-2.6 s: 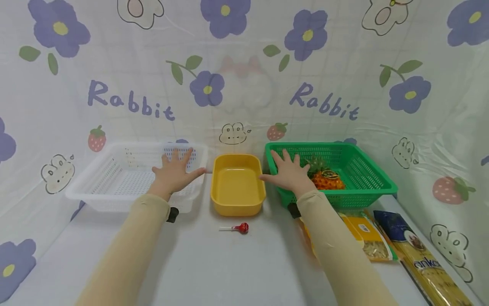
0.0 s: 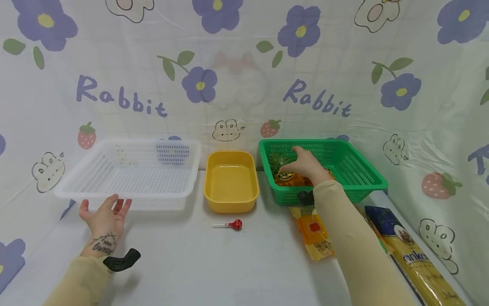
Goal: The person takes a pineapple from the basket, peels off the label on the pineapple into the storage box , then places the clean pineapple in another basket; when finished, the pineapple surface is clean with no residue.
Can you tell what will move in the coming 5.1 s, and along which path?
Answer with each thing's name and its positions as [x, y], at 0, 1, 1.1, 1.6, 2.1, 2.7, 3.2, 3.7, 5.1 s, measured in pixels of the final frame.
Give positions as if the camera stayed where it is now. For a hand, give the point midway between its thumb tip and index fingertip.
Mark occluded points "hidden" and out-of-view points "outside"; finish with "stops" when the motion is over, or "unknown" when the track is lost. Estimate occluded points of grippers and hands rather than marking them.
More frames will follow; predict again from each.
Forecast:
small pineapple: [286, 173] [284, 171] [283, 171] [280, 170] [280, 170] [281, 169] [285, 159] [274, 144] [217, 257]
round black and gold label: [286, 175] hidden hidden [282, 173] [282, 172] [284, 169] [291, 151] [287, 138] [233, 251]
left hand: [121, 192] [122, 189] [122, 189] [122, 188] [120, 188] [120, 188] [121, 188] [122, 188] [132, 188]
right hand: [286, 157] [282, 168] [282, 168] [281, 171] [283, 170] [283, 169] [289, 153] [282, 143] [235, 250]

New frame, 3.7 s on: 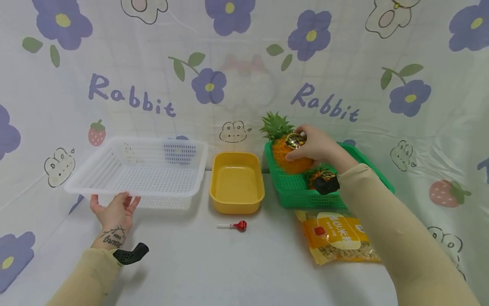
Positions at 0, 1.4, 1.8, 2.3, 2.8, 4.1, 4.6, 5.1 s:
small pineapple: [289, 148] [226, 256] [225, 257] [227, 258] [227, 262] [233, 244] stops
round black and gold label: [295, 141] [239, 252] [238, 252] [238, 252] [235, 262] [242, 240] stops
left hand: [130, 186] [140, 186] [159, 190] [217, 240] [215, 245] [219, 233] stops
right hand: [289, 146] [241, 251] [241, 250] [240, 243] [248, 253] [236, 220] [239, 224] [239, 225]

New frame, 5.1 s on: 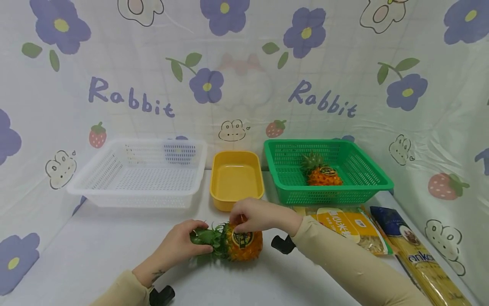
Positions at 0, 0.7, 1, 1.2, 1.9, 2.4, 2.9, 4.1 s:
small pineapple: [233, 241] [233, 239] [233, 239] [233, 239] [233, 239] [232, 239] [230, 242] [224, 252]
round black and gold label: [242, 237] [240, 188] [242, 179] [239, 199] stops
left hand: [219, 230] [220, 230] [219, 230] [219, 230] [219, 230] [219, 230] [218, 230] [248, 245]
right hand: [239, 222] [241, 179] [246, 171] [247, 174] [248, 179] [249, 221] [246, 232] [298, 180]

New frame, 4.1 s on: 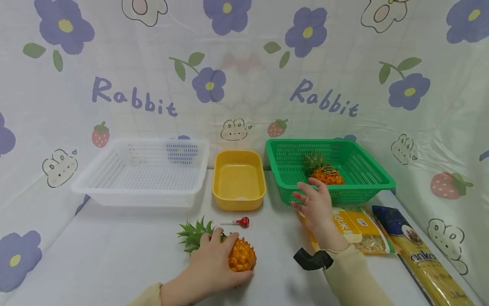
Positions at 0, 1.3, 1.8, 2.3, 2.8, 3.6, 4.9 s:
small pineapple: [226, 251] [210, 264] [203, 266] [200, 267] [200, 268] [185, 164] [179, 173]
left hand: [250, 244] [231, 263] [228, 262] [222, 254] [222, 260] [207, 163] [198, 173]
right hand: [300, 179] [326, 184] stops

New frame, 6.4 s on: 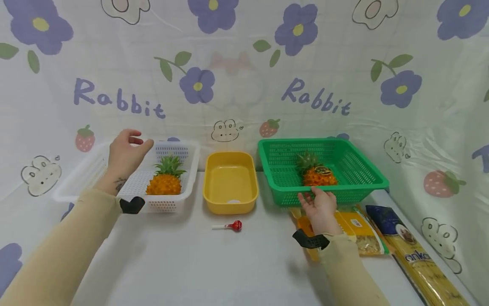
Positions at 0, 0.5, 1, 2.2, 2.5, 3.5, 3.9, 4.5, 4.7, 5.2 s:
small pineapple: [317, 173] [317, 173] [317, 173] [317, 173] [317, 173] [313, 172] [313, 173] [314, 172] [316, 168] [302, 148]
left hand: [161, 139] [138, 187] [143, 191] stops
right hand: [318, 185] [318, 184] [318, 184] [323, 169] [318, 153] [308, 171] [308, 172] [309, 169] [309, 163] [296, 146]

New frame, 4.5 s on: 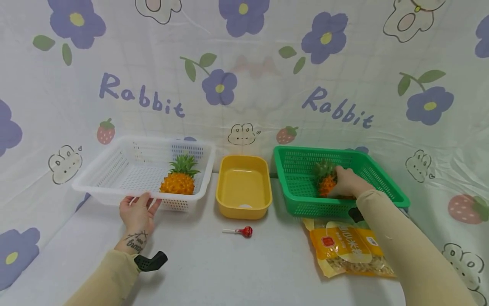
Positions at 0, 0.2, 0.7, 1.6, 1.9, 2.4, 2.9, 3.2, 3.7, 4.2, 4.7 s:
small pineapple: [331, 183] [333, 179] [321, 157] [254, 187] [248, 212] [241, 253] [240, 259] [240, 260] [243, 258] [244, 256] [241, 247]
left hand: [156, 186] [157, 185] [157, 186] [157, 187] [158, 186] [158, 186] [161, 189] [215, 215] [228, 245] [227, 243] [225, 235]
right hand: [326, 179] [326, 174] [315, 155] [266, 187] [261, 211] [259, 246] [258, 250] [259, 249] [260, 239] [264, 243] [263, 235]

